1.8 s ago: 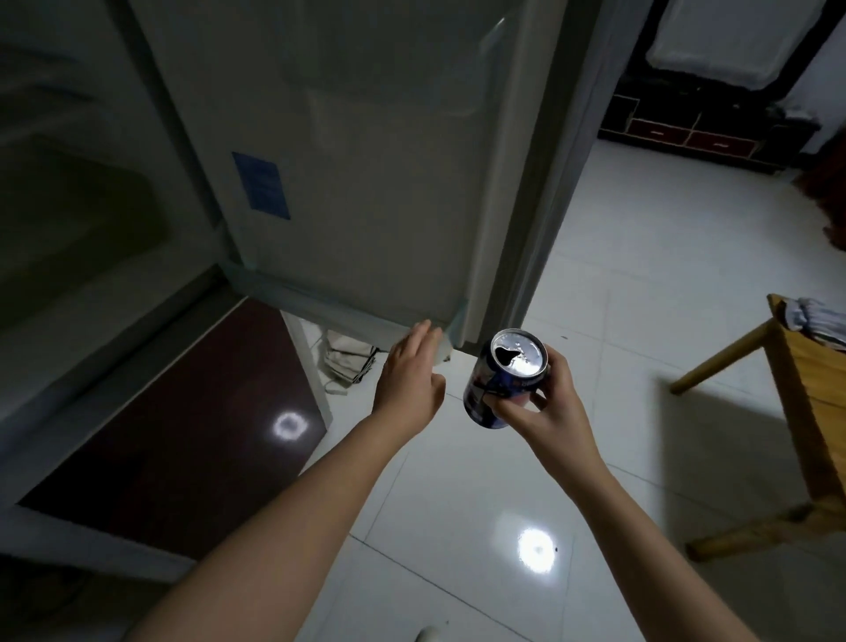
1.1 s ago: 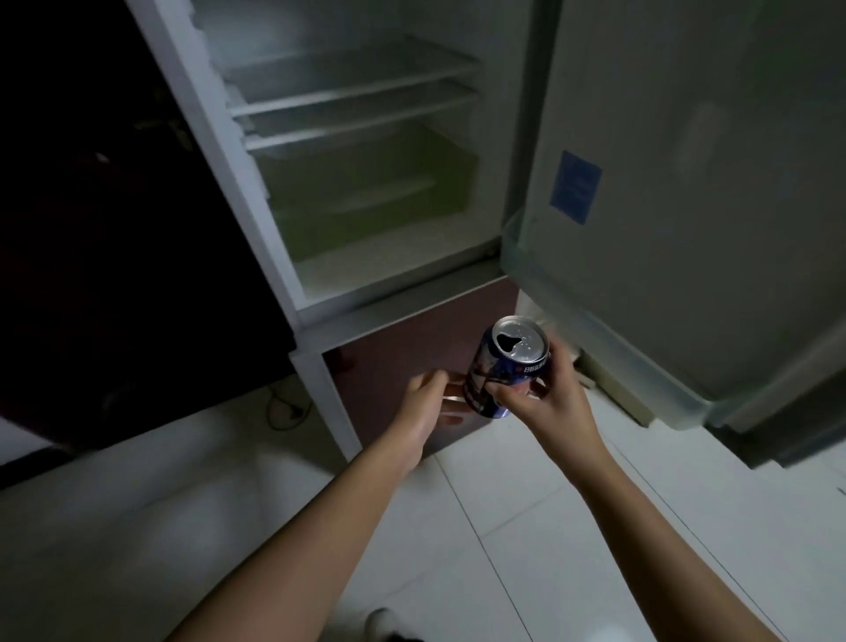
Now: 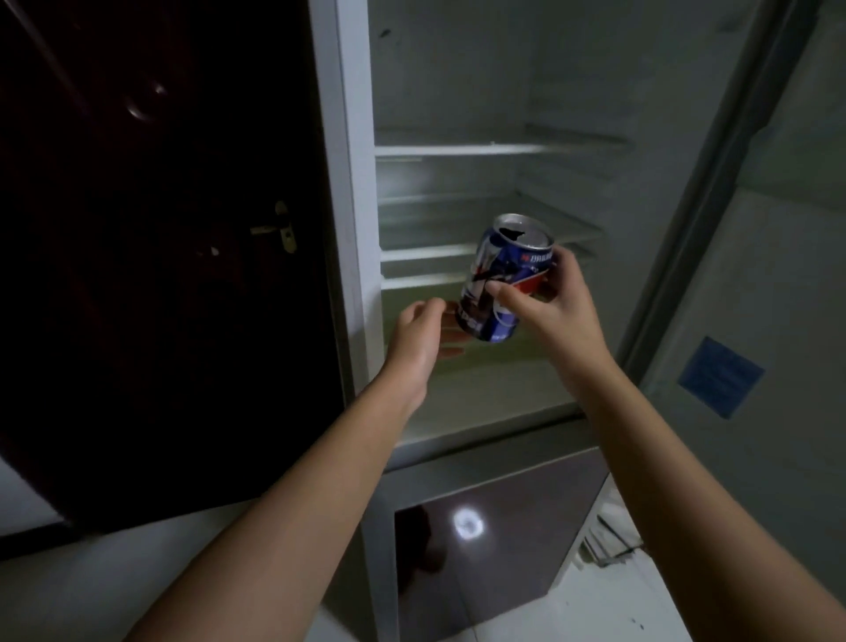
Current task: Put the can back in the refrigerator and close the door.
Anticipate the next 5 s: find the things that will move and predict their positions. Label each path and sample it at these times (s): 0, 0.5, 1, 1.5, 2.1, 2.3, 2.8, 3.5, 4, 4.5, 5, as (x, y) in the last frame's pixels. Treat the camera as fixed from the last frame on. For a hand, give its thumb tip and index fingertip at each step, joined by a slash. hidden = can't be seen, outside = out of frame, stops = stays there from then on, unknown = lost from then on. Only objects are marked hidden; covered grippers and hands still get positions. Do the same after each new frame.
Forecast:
blue Pepsi can: (504, 278) (487, 138) (443, 83) (420, 104) (415, 104) (415, 114) stops
left hand: (439, 306)/(455, 309) (451, 171)/(465, 170) (421, 137)/(417, 122) (426, 166)/(414, 149) (432, 166)/(417, 147) (429, 180)/(420, 148) (467, 250)/(453, 240) (492, 422)/(474, 387) (567, 577)/(532, 510) outside outside
right hand: (490, 286)/(526, 244) (496, 126)/(522, 96) (457, 62)/(476, 43) (427, 79)/(442, 65) (431, 77)/(451, 58) (451, 78)/(468, 47) (508, 222)/(501, 201) (565, 431)/(559, 394) (695, 585)/(685, 520) outside outside

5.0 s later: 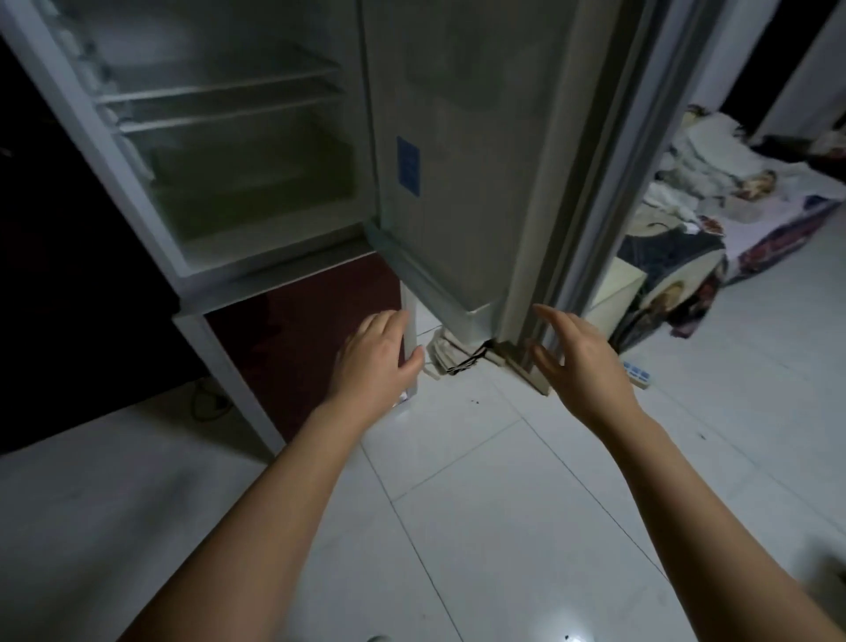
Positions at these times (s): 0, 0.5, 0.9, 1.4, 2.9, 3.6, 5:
upper refrigerator door: (509, 146) (509, 146) (504, 147) (500, 142) (330, 132) (270, 102) (140, 44)
left hand: (420, 339)/(405, 300) (487, 326)/(485, 288) (484, 324)/(477, 289) (462, 333)/(456, 296) (314, 373)/(289, 323) (234, 363)/(206, 302) (96, 257)/(78, 209)
right hand: (526, 341)/(535, 301) (583, 334)/(610, 298) (605, 280)/(616, 236) (602, 240)/(584, 229) (300, 247)/(326, 148) (158, 229)/(174, 154) (58, 161)/(43, 104)

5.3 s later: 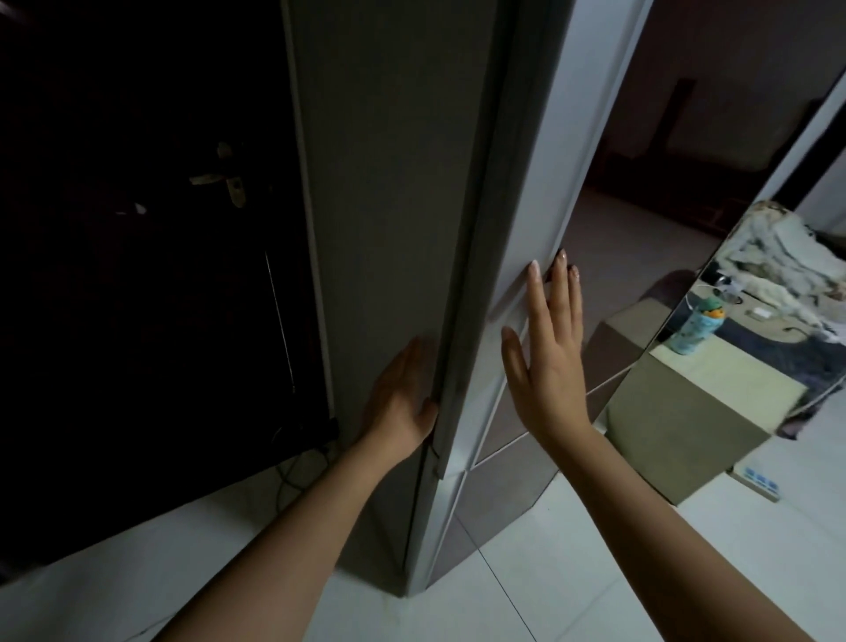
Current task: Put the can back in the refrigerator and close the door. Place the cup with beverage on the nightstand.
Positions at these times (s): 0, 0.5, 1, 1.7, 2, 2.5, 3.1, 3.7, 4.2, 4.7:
upper refrigerator door: (648, 172) (648, 196) (644, 381) stops
left hand: (435, 393)/(426, 334) (433, 404)/(429, 350) (486, 521)/(486, 467) outside outside unknown
right hand: (503, 322)/(537, 258) (504, 319)/(531, 260) (644, 537)/(652, 480) outside unknown

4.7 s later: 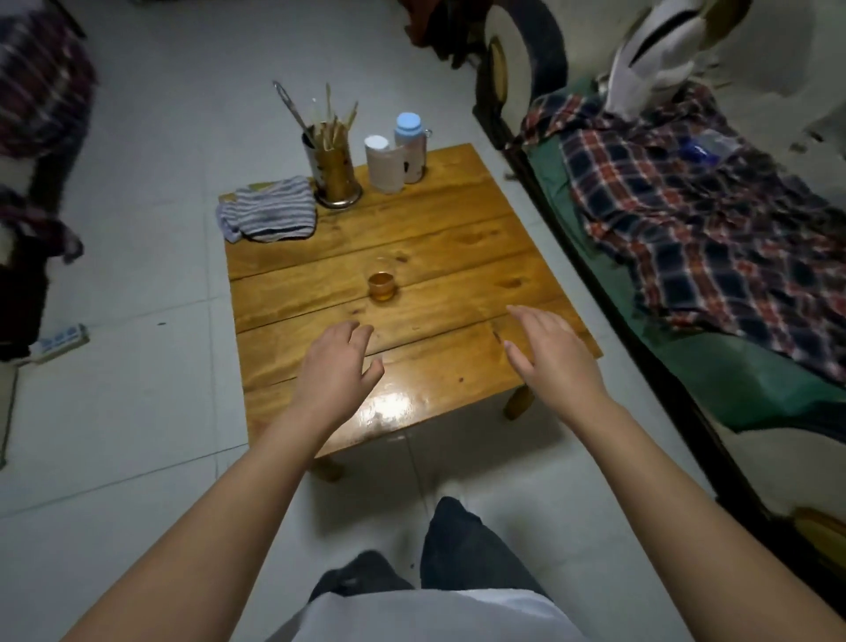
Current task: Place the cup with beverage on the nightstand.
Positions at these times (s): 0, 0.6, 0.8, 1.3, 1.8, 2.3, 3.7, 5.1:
clear plastic cup of beverage: (381, 281) (381, 281) (381, 281) (382, 279) (381, 263) (357, 225) outside outside
left hand: (381, 352)/(369, 318) (356, 297)/(342, 282) (357, 300)/(346, 290) (367, 308)/(364, 282) (365, 293)/(364, 271) (344, 257)/(348, 245) outside outside
right hand: (504, 338)/(509, 303) (434, 266)/(433, 241) (413, 280)/(415, 254) (375, 292)/(384, 259) (372, 277)/(380, 245) (352, 247)/(354, 198) outside outside

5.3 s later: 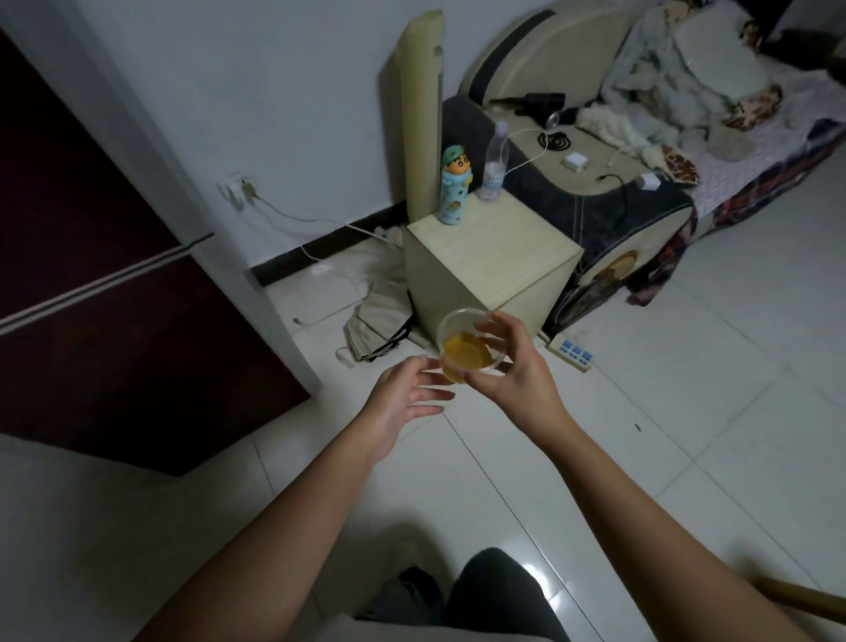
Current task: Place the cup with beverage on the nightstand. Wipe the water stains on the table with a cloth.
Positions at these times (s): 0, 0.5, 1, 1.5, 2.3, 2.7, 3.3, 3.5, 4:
clear plastic cup of beverage: (469, 344) (490, 229) (519, 182) (515, 211) (502, 235) (503, 237) (503, 237) hidden hidden
left hand: (427, 360)/(447, 367) (457, 235)/(473, 246) (490, 185)/(504, 190) (493, 206)/(503, 216) (486, 230)/(494, 239) (484, 233)/(488, 240) (524, 183)/(525, 181) (565, 164)/(561, 171) (645, 187)/(645, 195)
right hand: (450, 368)/(482, 313) (475, 236)/(501, 203) (507, 184)/(528, 161) (505, 210)/(525, 193) (494, 232)/(510, 219) (501, 240)/(521, 223) (573, 234)/(576, 214) (608, 232)/(616, 207) (672, 257)/(707, 240)

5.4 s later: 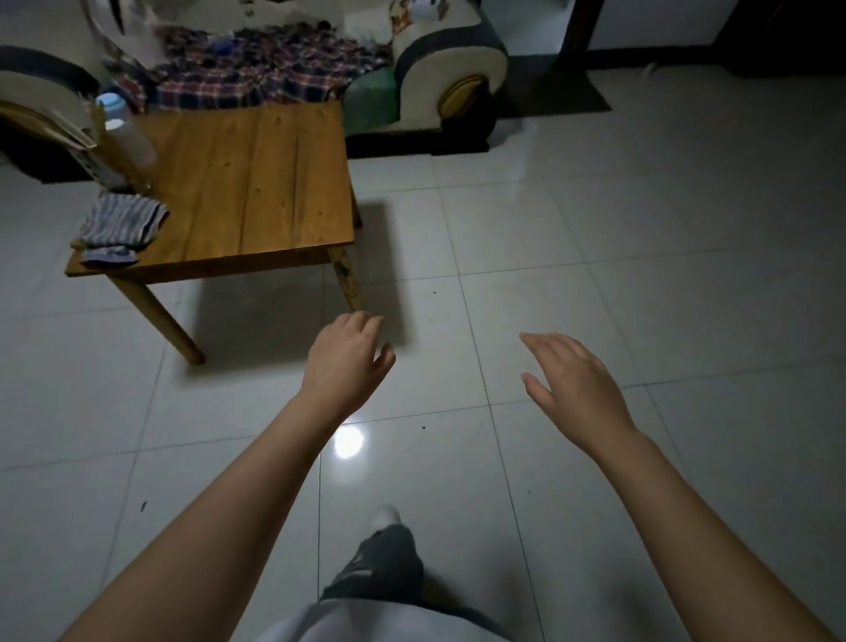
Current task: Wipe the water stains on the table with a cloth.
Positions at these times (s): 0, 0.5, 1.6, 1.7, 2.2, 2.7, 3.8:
left hand: (389, 342)/(380, 313) (411, 219)/(405, 203) (405, 65)/(394, 63) (392, 66)/(380, 63) (312, 48)/(300, 50) (248, 63)/(232, 69) (205, 160)/(188, 171)
right hand: (528, 375)/(525, 336) (516, 238)/(516, 211) (470, 53)/(461, 40) (456, 48)/(447, 36) (360, 27)/(348, 17) (284, 36)/(266, 31) (184, 129)/(162, 133)

